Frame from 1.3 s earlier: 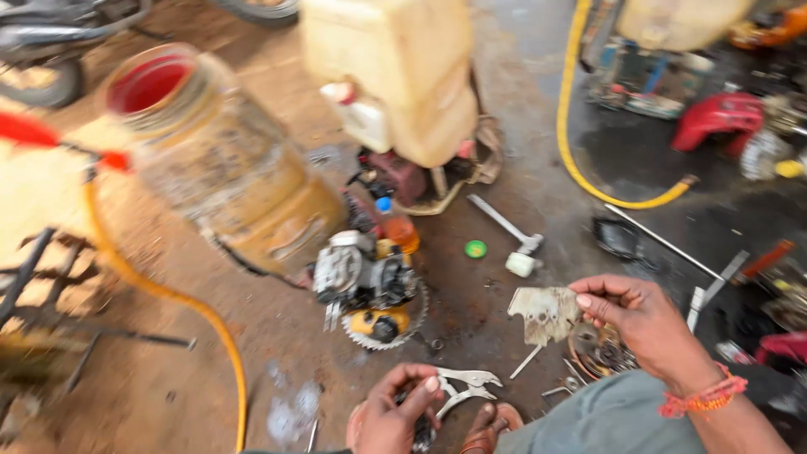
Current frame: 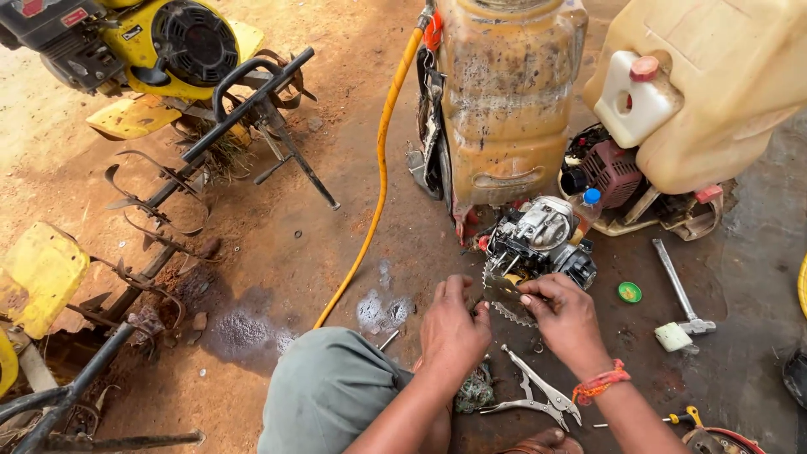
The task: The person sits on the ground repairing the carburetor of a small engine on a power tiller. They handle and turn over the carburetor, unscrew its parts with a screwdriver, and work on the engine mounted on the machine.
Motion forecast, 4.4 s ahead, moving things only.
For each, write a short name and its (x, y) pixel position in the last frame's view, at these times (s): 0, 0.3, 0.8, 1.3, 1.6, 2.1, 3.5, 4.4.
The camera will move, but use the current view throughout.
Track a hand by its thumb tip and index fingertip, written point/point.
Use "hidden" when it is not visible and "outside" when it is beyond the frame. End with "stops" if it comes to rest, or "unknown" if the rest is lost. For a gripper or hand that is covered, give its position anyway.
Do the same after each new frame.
thin grey-beige gasket plate: (504, 294) (495, 272) (498, 273) (496, 269) (496, 269) (495, 269) (501, 268) (505, 271)
small black and metal carburetor: (477, 309) (484, 300) (485, 291) (483, 291) (484, 290) stops
left hand: (485, 308)/(470, 287) (497, 296)/(487, 295) (496, 285)/(488, 277) (494, 282)/(485, 271) (495, 282)/(487, 271) (498, 282)/(487, 273) (508, 277)/(491, 272) (510, 282)/(490, 271)
right hand: (524, 302)/(522, 291) (511, 287)/(513, 278) (513, 288)/(518, 282) (510, 281)/(514, 277) (511, 283)/(514, 278) (512, 283)/(516, 275) (535, 292)/(536, 275) (526, 285)/(529, 265)

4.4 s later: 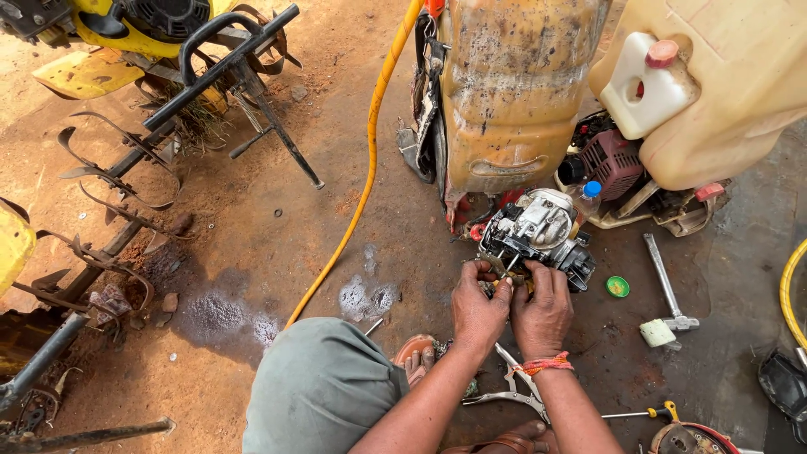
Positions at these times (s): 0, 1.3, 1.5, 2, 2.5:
thin grey-beige gasket plate: (502, 269) (511, 251) (502, 248) stops
small black and metal carburetor: (487, 286) (485, 296) (485, 298) (468, 284) (480, 282)
left hand: (509, 281)/(487, 268) (526, 268)/(514, 260) (490, 259)/(482, 260) (483, 287)/(469, 265) (482, 294)/(482, 270)
right hand: (524, 285)/(529, 264) (525, 290)/(527, 278) (521, 289)/(520, 271) (513, 289)/(528, 281) (510, 293)/(521, 285)

